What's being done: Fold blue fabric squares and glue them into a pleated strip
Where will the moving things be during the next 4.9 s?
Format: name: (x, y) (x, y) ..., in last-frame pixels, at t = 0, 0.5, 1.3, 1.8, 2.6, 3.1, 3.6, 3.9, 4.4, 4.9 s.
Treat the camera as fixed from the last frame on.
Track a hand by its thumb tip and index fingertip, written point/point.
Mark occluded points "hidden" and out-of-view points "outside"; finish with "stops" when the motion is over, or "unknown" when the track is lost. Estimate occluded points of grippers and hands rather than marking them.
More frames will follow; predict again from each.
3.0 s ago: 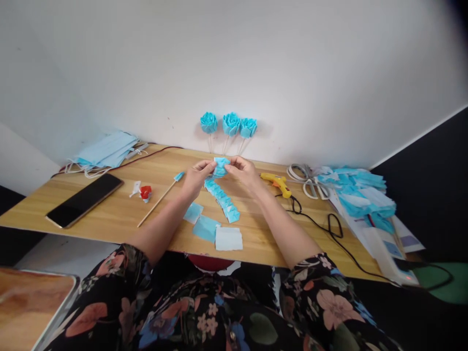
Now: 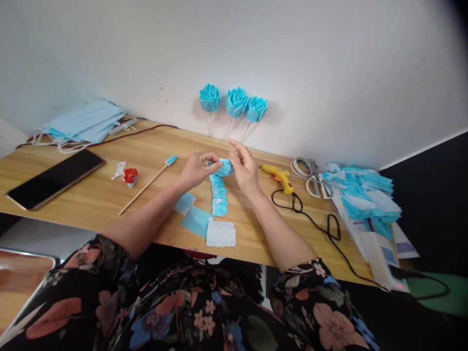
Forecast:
pleated blue fabric strip: (218, 186) (217, 182) (217, 180) (216, 177) (215, 175) (214, 178) (213, 173) stops
left hand: (225, 164)/(220, 166) (220, 153)/(216, 159) (220, 152)/(218, 161) (220, 155)/(216, 157) (218, 153)/(215, 156) (219, 155)/(215, 157) (210, 142)/(212, 150) (215, 150)/(212, 154) (212, 144)/(213, 153) (212, 154)/(211, 148)
right hand: (229, 153)/(228, 140) (226, 156)/(225, 159) (226, 157)/(224, 161) (237, 151)/(225, 157) (230, 154)/(224, 161) (226, 156)/(223, 165) (218, 150)/(219, 157) (221, 150)/(223, 162) (218, 153)/(219, 161) (225, 149)/(222, 162)

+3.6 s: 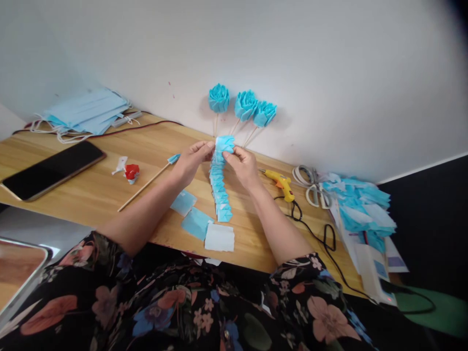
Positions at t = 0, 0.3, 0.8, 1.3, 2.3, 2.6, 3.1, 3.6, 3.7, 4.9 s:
pleated blue fabric strip: (217, 176) (218, 178) (220, 178) (220, 177) (222, 174) (220, 171) (221, 172) (221, 169) stops
left hand: (218, 145)/(218, 153) (221, 154)/(217, 157) (219, 147)/(219, 155) (218, 157)/(217, 150) (217, 158)/(219, 146) (216, 153)/(218, 143) (220, 162)/(222, 147) (218, 152)/(219, 144) (219, 154)/(220, 146) (221, 164)/(221, 147)

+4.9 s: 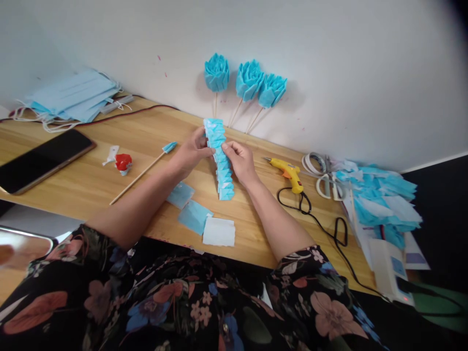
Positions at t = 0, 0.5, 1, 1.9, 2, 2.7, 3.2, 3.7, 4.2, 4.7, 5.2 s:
pleated blue fabric strip: (221, 156) (218, 145) (219, 146) (216, 141) (213, 136) (213, 132) (207, 128) (211, 128) (204, 125) (208, 126) (204, 123)
left hand: (219, 152)/(219, 133) (212, 140)/(215, 125) (217, 152)/(218, 127) (218, 150)/(217, 128) (215, 146)/(213, 125) (217, 152)/(217, 132) (211, 144)/(209, 126) (218, 152)/(216, 133) (211, 144)/(209, 127) (219, 150)/(215, 131) (214, 143)/(210, 125)
right hand: (224, 143)/(221, 154) (218, 147)/(223, 156) (225, 143)/(225, 157) (224, 143)/(222, 156) (226, 142)/(219, 149) (218, 148)/(221, 157) (219, 147)/(218, 152) (219, 147)/(225, 158) (218, 147)/(215, 149) (218, 148)/(222, 158) (219, 148)/(214, 138)

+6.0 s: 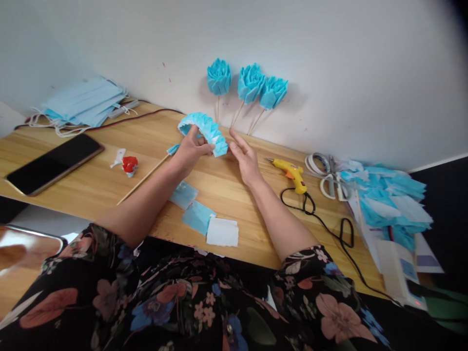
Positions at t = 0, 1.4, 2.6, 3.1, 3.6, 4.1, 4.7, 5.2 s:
pleated blue fabric strip: (205, 125) (218, 130) (210, 145) stops
left hand: (217, 147)/(212, 129) (223, 144)/(222, 144) (192, 84)/(183, 68) outside/(273, 347) outside outside (193, 255)/(216, 260) (192, 236)/(206, 234)
right hand: (229, 143)/(227, 130) (254, 125)/(251, 118) (248, 169)/(241, 162) (207, 271)/(211, 281) (206, 280)/(210, 288) (198, 286)/(201, 292) (249, 237)/(246, 248) (233, 225)/(233, 226)

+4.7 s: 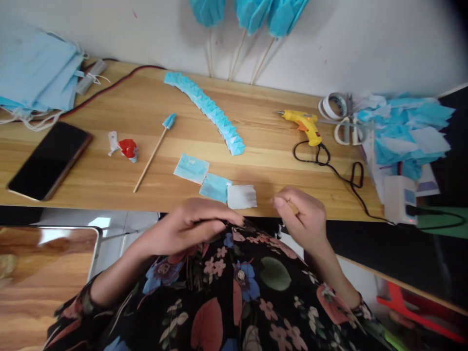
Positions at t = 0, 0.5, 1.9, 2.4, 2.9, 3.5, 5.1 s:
blue fabric square: (215, 188) (215, 188) (215, 188) (215, 188) (215, 188) (200, 181) (219, 183)
white-backed blue fabric square: (241, 197) (241, 197) (290, 159) (267, 171) (267, 171) (217, 188) (261, 170)
left hand: (227, 226)/(248, 226) (216, 208)/(229, 204) outside/(303, 331) (254, 225)/(273, 221) (258, 201)/(265, 195) (200, 195)/(211, 189) (211, 203)/(224, 199)
right hand: (273, 199)/(270, 209) (250, 190)/(250, 191) (293, 169)/(292, 158) (297, 176)/(296, 161) (290, 160)/(281, 146) (283, 163)/(273, 158) (248, 166)/(241, 159)

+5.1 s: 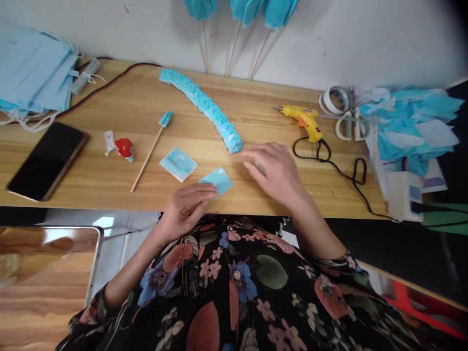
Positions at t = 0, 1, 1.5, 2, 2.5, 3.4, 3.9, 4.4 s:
light blue fabric square: (178, 164) (178, 164) (178, 164) (186, 161) (196, 161) (227, 144) (202, 151) (204, 152)
blue fabric square: (216, 181) (250, 152) (264, 140) stops
white-backed blue fabric square: (260, 168) (272, 166) stops
left hand: (208, 202)/(221, 197) (174, 186)/(184, 179) (180, 191)/(190, 186) (183, 194)/(193, 189) (177, 167)/(175, 140) (221, 128)/(223, 133) (206, 135)/(205, 139) (202, 133)/(200, 110)

